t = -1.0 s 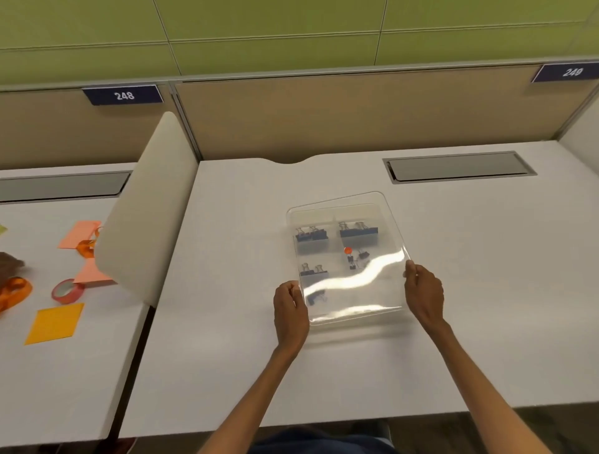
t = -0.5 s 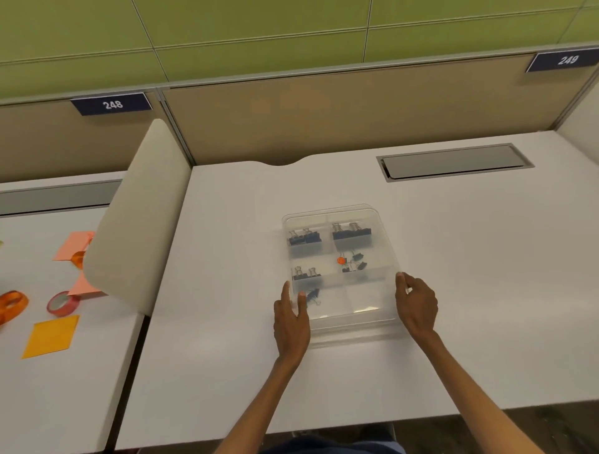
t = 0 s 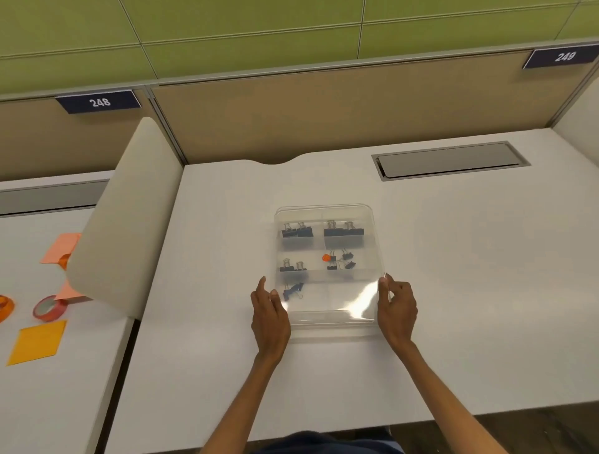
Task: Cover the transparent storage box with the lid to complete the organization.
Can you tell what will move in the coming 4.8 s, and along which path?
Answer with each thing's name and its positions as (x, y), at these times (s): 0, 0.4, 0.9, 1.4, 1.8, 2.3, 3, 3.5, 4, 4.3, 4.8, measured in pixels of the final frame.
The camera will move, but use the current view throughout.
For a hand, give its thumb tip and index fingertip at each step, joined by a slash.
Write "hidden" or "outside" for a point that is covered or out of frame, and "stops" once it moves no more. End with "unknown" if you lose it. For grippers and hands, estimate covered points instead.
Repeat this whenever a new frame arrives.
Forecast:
left hand: (273, 293)/(267, 280) (274, 286)/(273, 294) (274, 282)/(277, 297) (277, 270)/(274, 283) (274, 250)/(279, 264) (274, 250)/(279, 264) (277, 250)/(266, 252) (281, 226)/(275, 234) stops
right hand: (385, 281)/(384, 277) (386, 278)/(385, 290) (381, 267)/(387, 295) (376, 267)/(389, 291) (382, 263)/(381, 295) (379, 246)/(382, 278) (379, 247)/(377, 272) (378, 250)/(379, 252) (369, 213)/(371, 234) (367, 213)/(362, 233) (365, 210)/(368, 219)

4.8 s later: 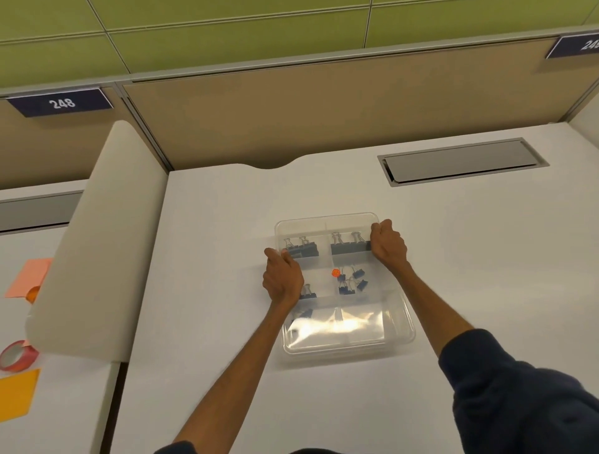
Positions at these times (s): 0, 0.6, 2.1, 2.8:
left hand: (282, 253)/(279, 257) (284, 220)/(273, 230) (286, 217)/(274, 226) (297, 223)/(274, 218)
right hand: (378, 225)/(380, 234) (372, 220)/(377, 241) (367, 207)/(375, 233) (361, 211)/(374, 206)

